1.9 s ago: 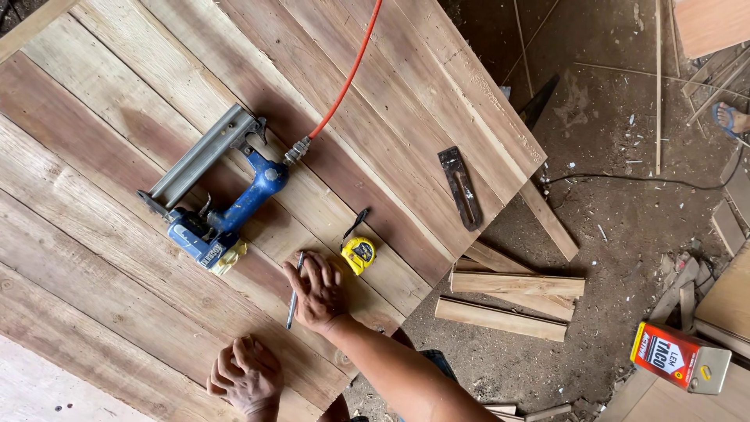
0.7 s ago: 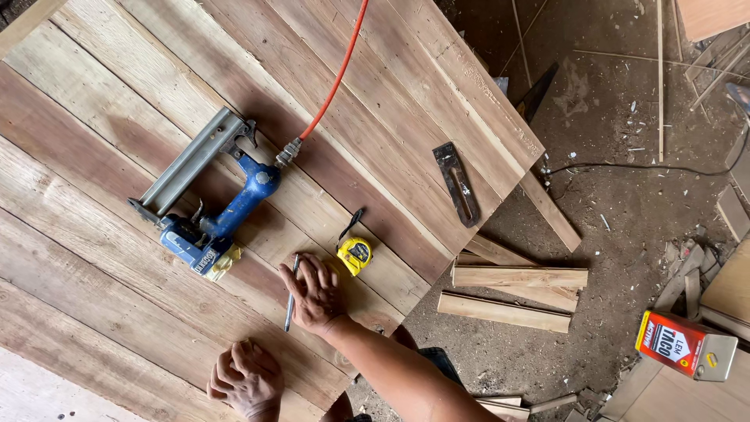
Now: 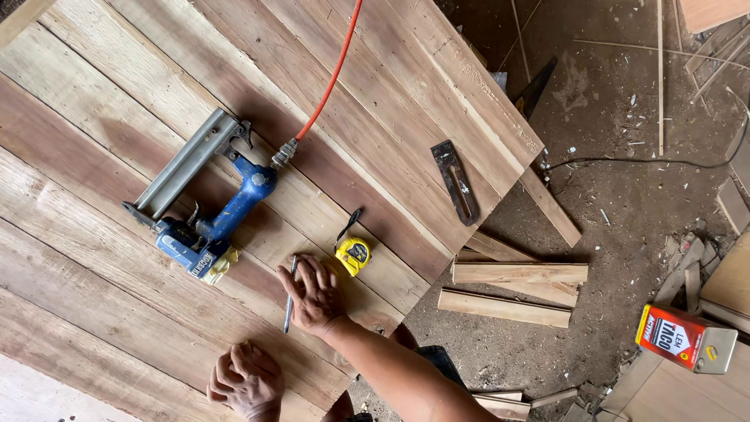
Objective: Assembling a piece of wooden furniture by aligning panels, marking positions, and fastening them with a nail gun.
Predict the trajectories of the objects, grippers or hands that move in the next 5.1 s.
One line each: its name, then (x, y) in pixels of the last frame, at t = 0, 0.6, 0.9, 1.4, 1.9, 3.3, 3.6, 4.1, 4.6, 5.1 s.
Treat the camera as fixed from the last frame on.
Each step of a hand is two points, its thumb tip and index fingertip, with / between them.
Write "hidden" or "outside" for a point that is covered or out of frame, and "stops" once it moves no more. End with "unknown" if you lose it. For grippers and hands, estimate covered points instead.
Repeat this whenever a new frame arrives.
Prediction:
blue pneumatic nail gun: (200, 204) (200, 204) (200, 204) (200, 204) (200, 204) (230, 187) (199, 208) (70, 338) (50, 357) (53, 359)
left hand: (250, 350)/(234, 346) (255, 348)/(239, 344) (258, 345)/(242, 344) (254, 347)/(238, 344) (245, 360)/(219, 353) (119, 370)/(78, 392) (134, 360)/(76, 390) stops
right hand: (295, 298)/(280, 266) (294, 288)/(281, 264) (293, 289)/(284, 266) (293, 288)/(280, 264) (277, 300)/(254, 282) (267, 210)/(234, 194) (219, 223)/(181, 207) (80, 370)/(37, 339) (61, 385)/(24, 367) (60, 385)/(32, 367)

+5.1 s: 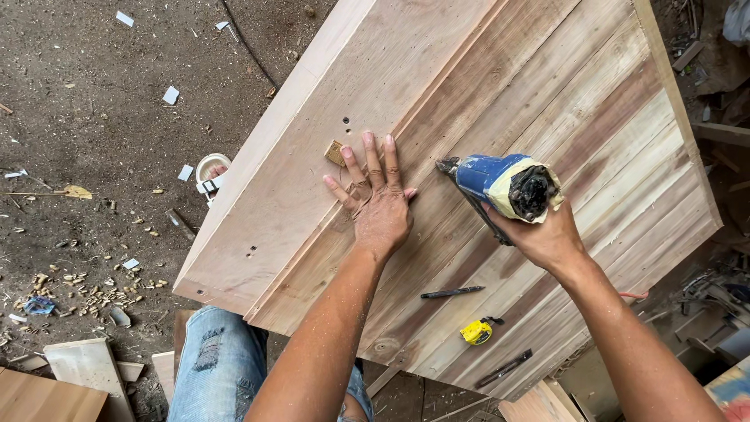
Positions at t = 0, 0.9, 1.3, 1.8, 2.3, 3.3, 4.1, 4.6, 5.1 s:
blue pneumatic nail gun: (500, 190) (567, 136) (582, 106) (598, 85) (609, 77) outside outside (583, 236) (481, 252)
left hand: (414, 189)/(390, 141) (477, 150)/(447, 99) (479, 158)/(466, 102) (479, 161)/(466, 103) (480, 162)/(463, 104) (486, 162)/(469, 106) (480, 165)/(461, 110) (453, 159)/(435, 105) (355, 254)/(314, 229)
right hand: (483, 204)/(509, 186) (539, 159)/(567, 118) (554, 128)/(587, 89) (576, 103)/(610, 57) (586, 106)/(605, 64) outside outside (592, 271)/(605, 255) (461, 273)/(487, 238)

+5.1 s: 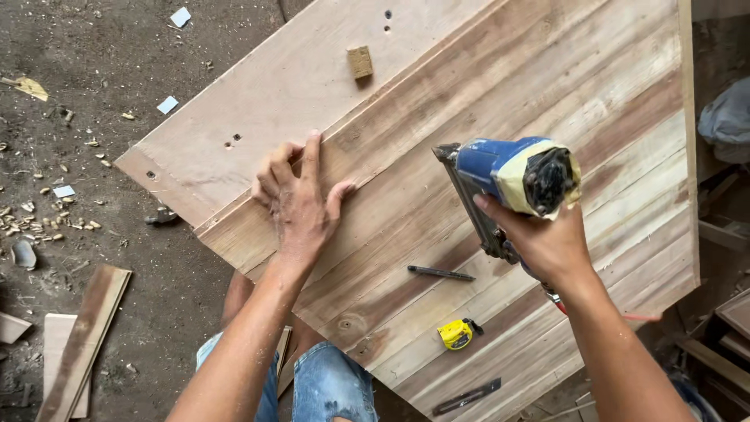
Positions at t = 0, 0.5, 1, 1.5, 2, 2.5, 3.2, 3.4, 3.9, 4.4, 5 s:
blue pneumatic nail gun: (510, 182) (478, 168) (459, 175) (446, 186) (438, 185) (351, 268) (350, 251) (353, 252) (339, 248) (306, 307) (285, 306)
left hand: (351, 184)/(316, 135) (356, 191)/(317, 129) (353, 190)/(316, 131) (353, 189)/(315, 131) (330, 189)/(302, 131) (263, 251)/(219, 206) (254, 252)/(215, 206) (254, 252)/(215, 203) (252, 246)/(213, 201) (207, 224)/(214, 210) (201, 225)/(206, 210)
right hand: (481, 205)/(518, 171) (449, 184)/(482, 167) (432, 189)/(459, 181) (422, 205)/(451, 172) (408, 195)/(441, 166) (331, 274)/(359, 251) (329, 267)/(354, 237) (322, 271)/(349, 238) (311, 278)/(335, 242) (277, 329)/(309, 290) (262, 326)/(284, 288)

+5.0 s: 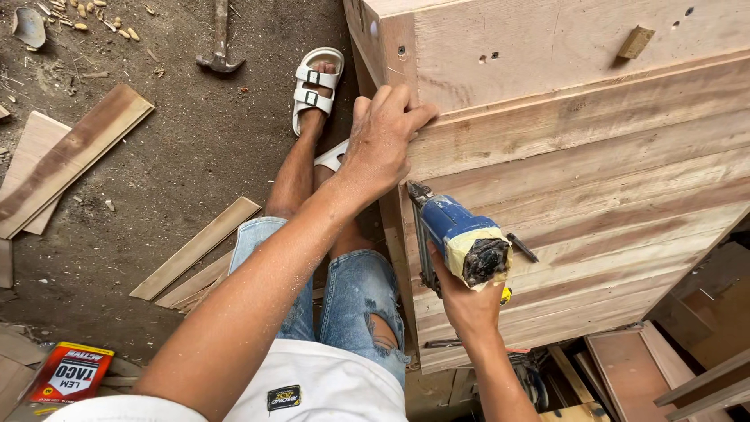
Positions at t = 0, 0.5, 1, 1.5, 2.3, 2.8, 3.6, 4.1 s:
blue pneumatic nail gun: (459, 240) (486, 267) (560, 331) (601, 302) outside (738, 161) (736, 158) outside
left hand: (413, 133)/(433, 122) (417, 133)/(435, 128) (468, 133)/(470, 111) (574, 136)/(570, 86) (571, 144)/(582, 84) (575, 145)/(584, 85) (575, 142)/(581, 84) (579, 145)/(592, 87)
right hand: (425, 247)/(463, 224) (465, 275)/(499, 250) (543, 329)/(557, 332) (584, 303)/(608, 299) (725, 164)/outside (704, 168)/outside (715, 160)/(739, 149) outside

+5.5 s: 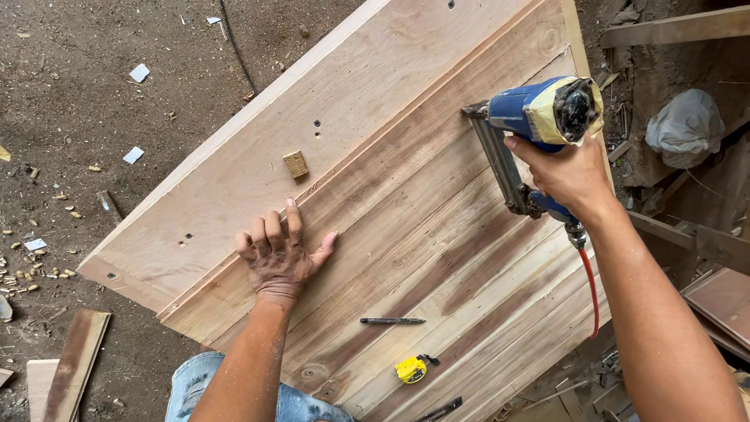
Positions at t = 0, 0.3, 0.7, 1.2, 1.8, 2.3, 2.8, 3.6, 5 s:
blue pneumatic nail gun: (534, 125) (520, 128) (647, 43) (641, 38) (634, 94) (450, 320) (325, 322) (331, 276) (314, 333)
left hand: (331, 234)/(292, 201) (329, 234)/(289, 201) (337, 234)/(291, 202) (338, 234)/(292, 203) (334, 232)/(288, 199) (334, 228)/(297, 194) (230, 292)/(196, 273) (228, 292)/(194, 277) (191, 305)/(173, 294)
right hand: (508, 137)/(526, 160) (506, 142)/(528, 116) (615, 62)/(639, 48) (611, 57)/(631, 57) (604, 100)/(656, 70) (427, 329)/(448, 305) (302, 342)/(325, 310) (309, 282)/(328, 297) (276, 339)/(315, 310)

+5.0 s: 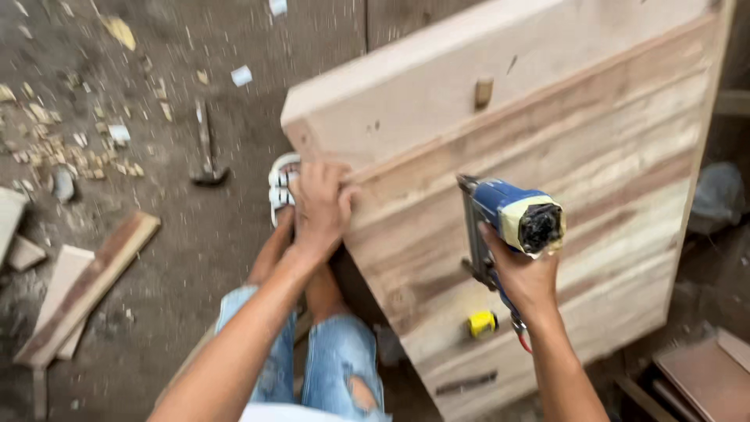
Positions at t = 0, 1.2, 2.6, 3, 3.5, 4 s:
blue pneumatic nail gun: (511, 220) (436, 215) (376, 256) (375, 252) (369, 247) (371, 247)
left hand: (357, 192)/(348, 176) (333, 186)/(320, 184) stops
right hand: (478, 218)/(505, 206) (413, 224)/(435, 202) (355, 268)/(377, 244) (352, 265)/(381, 239) (343, 261)/(372, 234) (344, 264)/(371, 240)

